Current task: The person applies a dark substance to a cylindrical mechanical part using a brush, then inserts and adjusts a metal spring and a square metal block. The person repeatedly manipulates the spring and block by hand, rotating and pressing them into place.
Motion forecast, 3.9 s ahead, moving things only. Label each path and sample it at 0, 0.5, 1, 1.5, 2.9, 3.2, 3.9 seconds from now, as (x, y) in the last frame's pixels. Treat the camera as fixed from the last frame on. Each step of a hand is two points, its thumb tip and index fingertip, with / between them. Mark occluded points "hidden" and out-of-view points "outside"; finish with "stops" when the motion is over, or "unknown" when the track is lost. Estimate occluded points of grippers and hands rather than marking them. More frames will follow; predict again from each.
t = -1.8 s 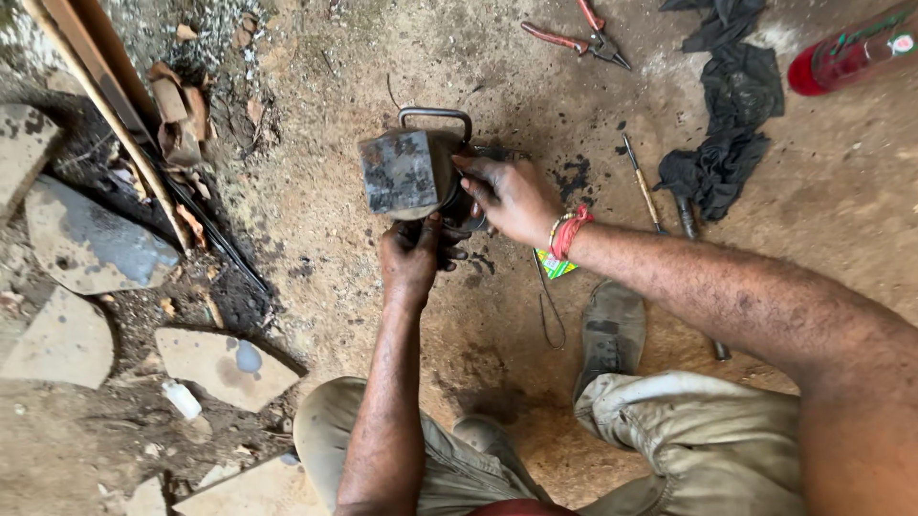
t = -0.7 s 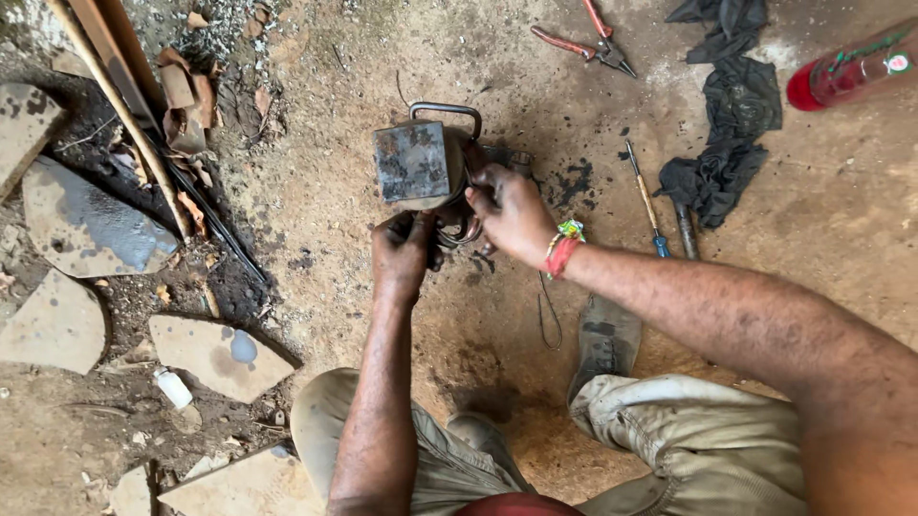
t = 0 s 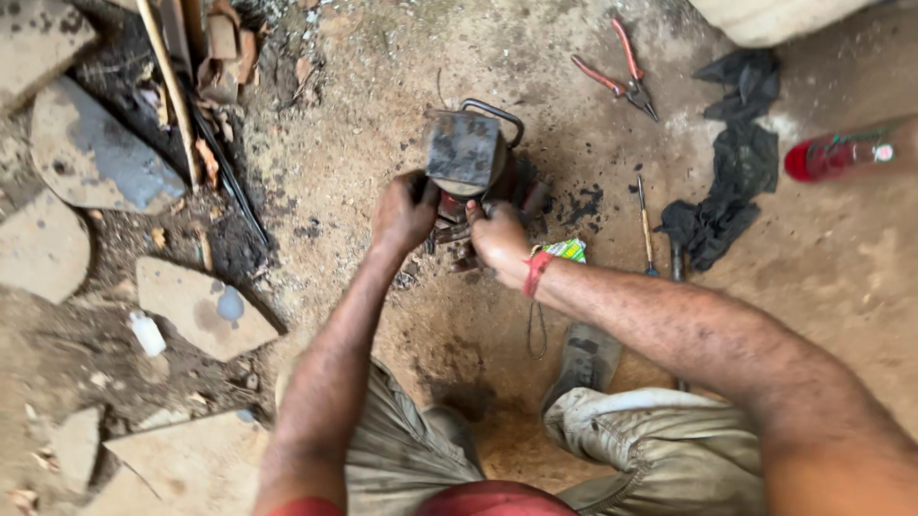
red bottle jack with square metal top: (473, 165) (487, 159) (490, 155) (491, 166) (500, 158) (492, 156) (480, 156)
bent metal wire hook: hidden (422, 132) (429, 131) (441, 163) hidden hidden (394, 146)
left hand: (433, 182)/(438, 185) (412, 141)/(412, 161) (447, 164)/(432, 141) (477, 174)/(436, 155) (514, 179)/(534, 193) (473, 174)/(477, 196) (420, 161)/(437, 155)
right hand: (469, 197)/(462, 212) (427, 155)/(411, 152) (438, 190)/(426, 188) (437, 151)/(423, 142) (557, 158)/(567, 178) (506, 202)/(499, 224) (391, 211)/(399, 224)

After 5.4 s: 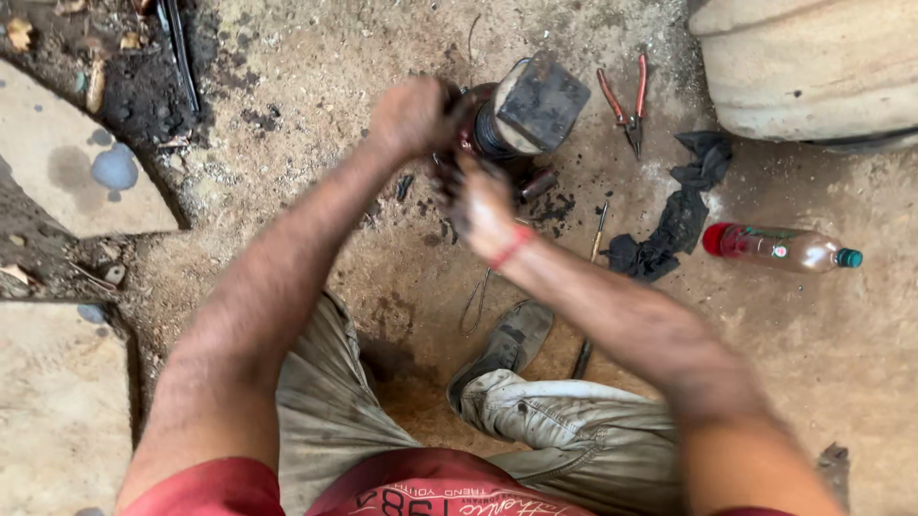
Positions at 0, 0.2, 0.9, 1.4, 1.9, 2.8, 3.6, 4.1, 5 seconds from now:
bent metal wire hook: hidden (467, 78) (458, 101) (465, 114) hidden hidden hidden hidden hidden
left hand: (468, 108)/(443, 130) (440, 81)/(437, 81) (473, 137)/(456, 106) (480, 137)/(466, 112) (465, 129)/(462, 117) (465, 141)/(458, 137) (481, 135)/(468, 115) (456, 163)/(452, 134) (494, 188)/(462, 138)
right hand: (462, 157)/(446, 162) (446, 114)/(430, 110) (471, 102)/(470, 74) (458, 103)/(460, 86) (557, 73)/(549, 54) (492, 163)/(471, 173) (468, 124)/(461, 101) (587, 127)/(590, 129) (565, 153)/(556, 171)

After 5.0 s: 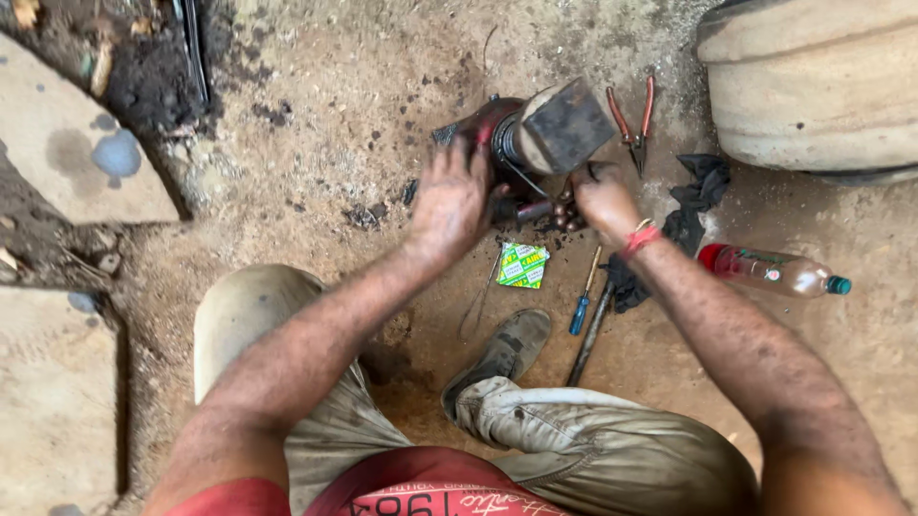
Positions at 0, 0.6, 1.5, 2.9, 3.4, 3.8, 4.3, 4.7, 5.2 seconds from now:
red bottle jack with square metal top: (528, 143) (510, 149) (510, 146) (518, 150) (510, 151) (512, 149) (518, 152) stops
bent metal wire hook: hidden hidden hidden hidden hidden (495, 80) (488, 116) (513, 113) (499, 109)
left hand: (502, 200)/(473, 149) (497, 176)/(482, 182) (481, 127)/(468, 85) (487, 132)/(475, 133) (501, 99)/(481, 100) (475, 76)/(470, 81) (492, 134)/(486, 104) (498, 122)/(491, 112) (485, 109)/(481, 97)
right hand: (571, 169)/(561, 186) (545, 175)/(523, 197) (535, 176)/(523, 191) (519, 177)/(483, 189) (476, 109)/(454, 102) (459, 95)/(448, 88) (491, 106)/(478, 90) (531, 100)/(550, 83) (518, 186)/(502, 206)

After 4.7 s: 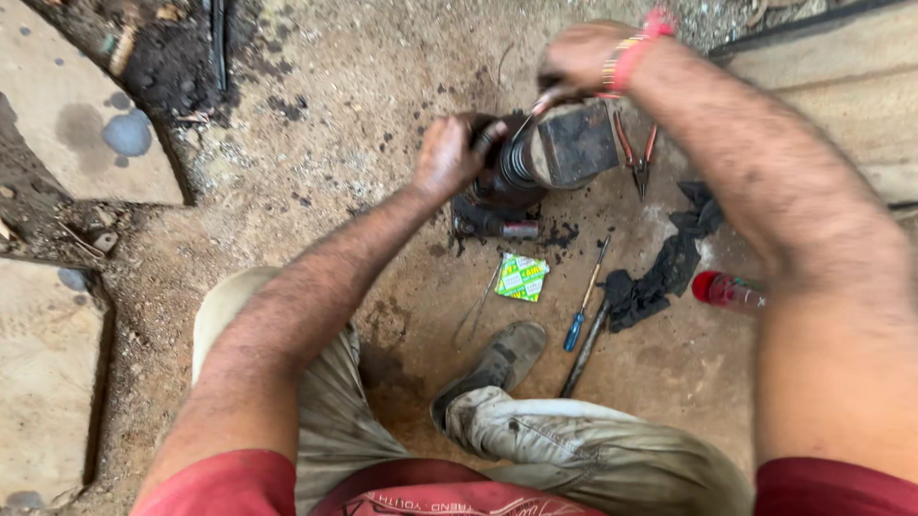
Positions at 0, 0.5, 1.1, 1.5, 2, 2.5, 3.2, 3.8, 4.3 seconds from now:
red bottle jack with square metal top: (534, 161) (532, 159) (539, 161) (521, 174) (535, 163) (533, 162) (538, 159) stops
bent metal wire hook: (524, 125) (510, 117) (490, 107) hidden hidden hidden (537, 110) (541, 108) (564, 114)
left hand: (509, 131)/(503, 122) (497, 118)/(494, 107) (482, 130)/(484, 126) (486, 154)/(474, 147) (488, 192)/(485, 120) (475, 206)/(485, 123) (487, 199)/(493, 117) stops
right hand: (542, 114)/(562, 100) (524, 196)/(506, 215) (468, 153)/(455, 158) (476, 135)/(473, 116) (592, 155)/(598, 159) (646, 134)/(656, 147) (588, 85)/(578, 72) (602, 94)/(581, 75) (616, 187)/(630, 192)

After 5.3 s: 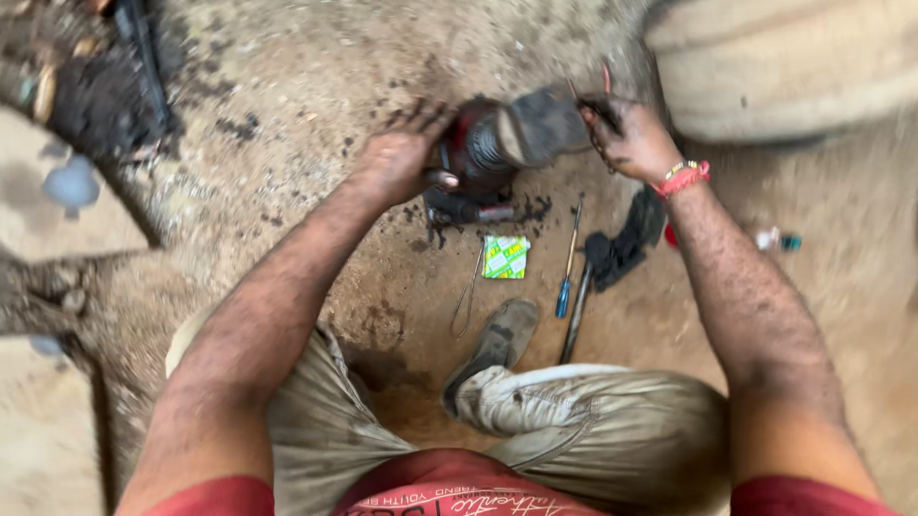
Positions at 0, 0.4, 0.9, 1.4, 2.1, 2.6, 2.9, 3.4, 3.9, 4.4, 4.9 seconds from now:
red bottle jack with square metal top: (499, 143) (487, 142) (472, 148) (473, 148) (463, 160) (463, 164) (463, 164) (463, 164) (468, 157) (474, 152) (526, 39)
bent metal wire hook: (579, 103) (595, 202) (607, 202) (618, 203) (618, 203) (618, 203) (618, 203) (618, 203) (618, 203) hidden hidden
left hand: (448, 189)/(453, 103) (439, 191)/(433, 108) (422, 195)/(422, 111) (415, 189)/(425, 146) (436, 199)/(455, 184) (397, 119)/(392, 116) (405, 170)/(395, 170) (422, 297)/(410, 307) (428, 152)/(454, 172) (419, 145)/(451, 167) (471, 97)/(506, 101)
right hand: (584, 126)/(574, 110) (609, 177)/(606, 179) (576, 210)/(580, 201) (504, 225)/(513, 219) (486, 227)/(517, 194) (558, 85)/(551, 94) (610, 100)/(597, 112) (669, 177)/(651, 182) (476, 21)/(475, 70) (459, 25)/(480, 70) outside/(494, 1)

